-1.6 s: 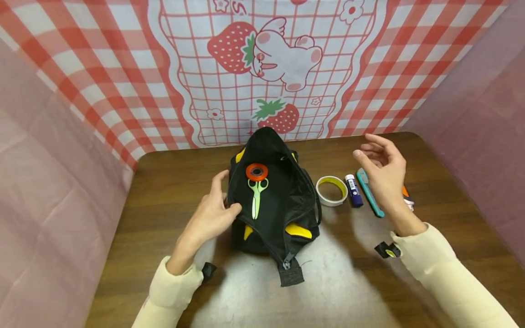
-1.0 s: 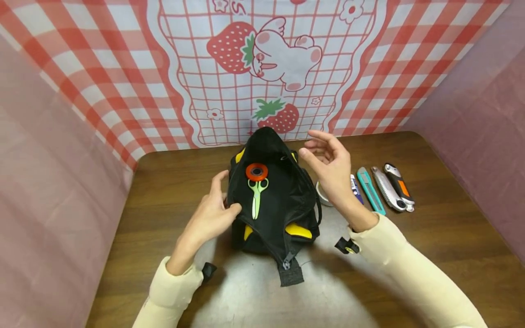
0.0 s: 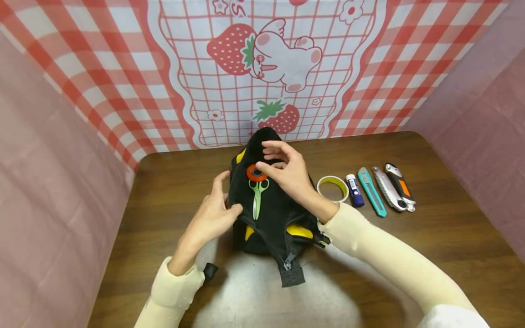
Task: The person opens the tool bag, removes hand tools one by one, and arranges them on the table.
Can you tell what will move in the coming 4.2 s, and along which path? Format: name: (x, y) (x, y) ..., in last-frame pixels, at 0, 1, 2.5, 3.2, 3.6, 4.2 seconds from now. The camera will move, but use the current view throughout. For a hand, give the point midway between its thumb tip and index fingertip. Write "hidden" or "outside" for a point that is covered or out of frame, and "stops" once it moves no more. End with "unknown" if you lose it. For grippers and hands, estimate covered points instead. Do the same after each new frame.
orange tape roll: (256, 173) (257, 174) (258, 182) stops
right hand: (267, 155) (261, 173) (262, 183) stops

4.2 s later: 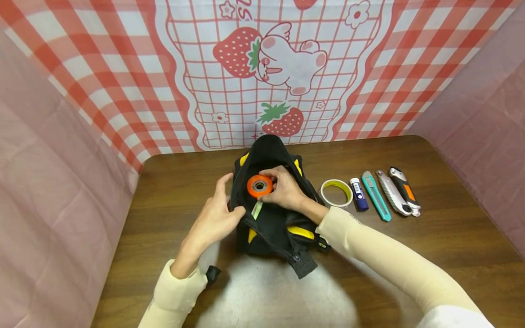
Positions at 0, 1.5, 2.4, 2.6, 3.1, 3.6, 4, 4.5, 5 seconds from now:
orange tape roll: (260, 186) (290, 171) (364, 165) (380, 165) (408, 164) (423, 171) (424, 177) (423, 183) (422, 185)
right hand: (265, 186) (294, 172) (366, 165) (380, 165) (411, 164) (425, 171) (428, 177) (429, 183) (428, 185)

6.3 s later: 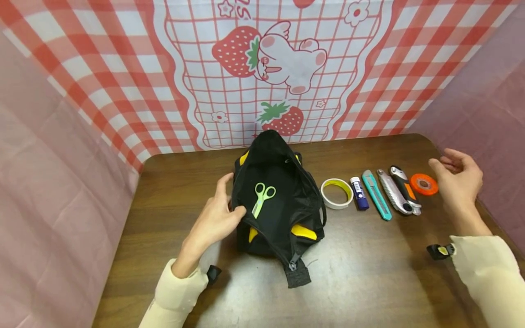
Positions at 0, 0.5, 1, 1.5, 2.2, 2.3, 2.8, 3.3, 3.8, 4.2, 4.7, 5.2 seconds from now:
right hand: (439, 156) (400, 137) (350, 136) (298, 147) (264, 167) (263, 169) (261, 181) (264, 187) (269, 189) (269, 190) (268, 190) (265, 192)

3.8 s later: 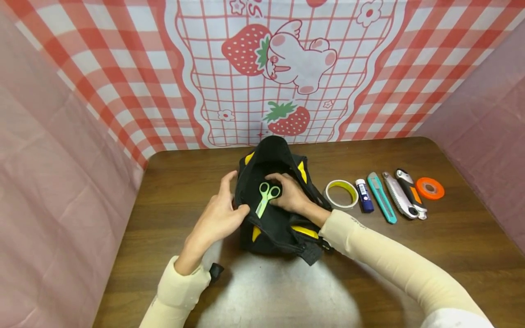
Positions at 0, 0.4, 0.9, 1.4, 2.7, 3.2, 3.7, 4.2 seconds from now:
light green scissors: (266, 198) (266, 199) (266, 198) (265, 197) (271, 198) (277, 191) (283, 181) (302, 171)
right hand: (273, 188) (274, 190) (273, 190) (270, 191) (271, 184) (276, 172) (285, 160) (306, 150)

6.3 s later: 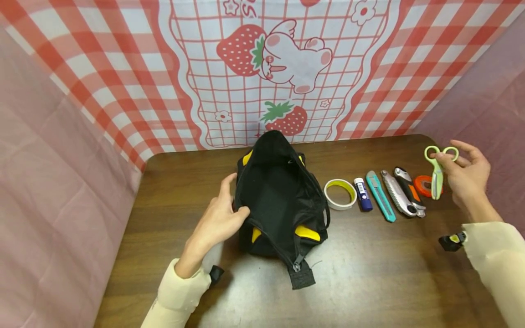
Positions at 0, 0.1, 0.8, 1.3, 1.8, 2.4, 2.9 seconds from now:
light green scissors: (438, 169) (444, 172) (457, 188) (455, 189) (450, 185) stops
right hand: (445, 149) (449, 151) (459, 170) (456, 171) (454, 166) stops

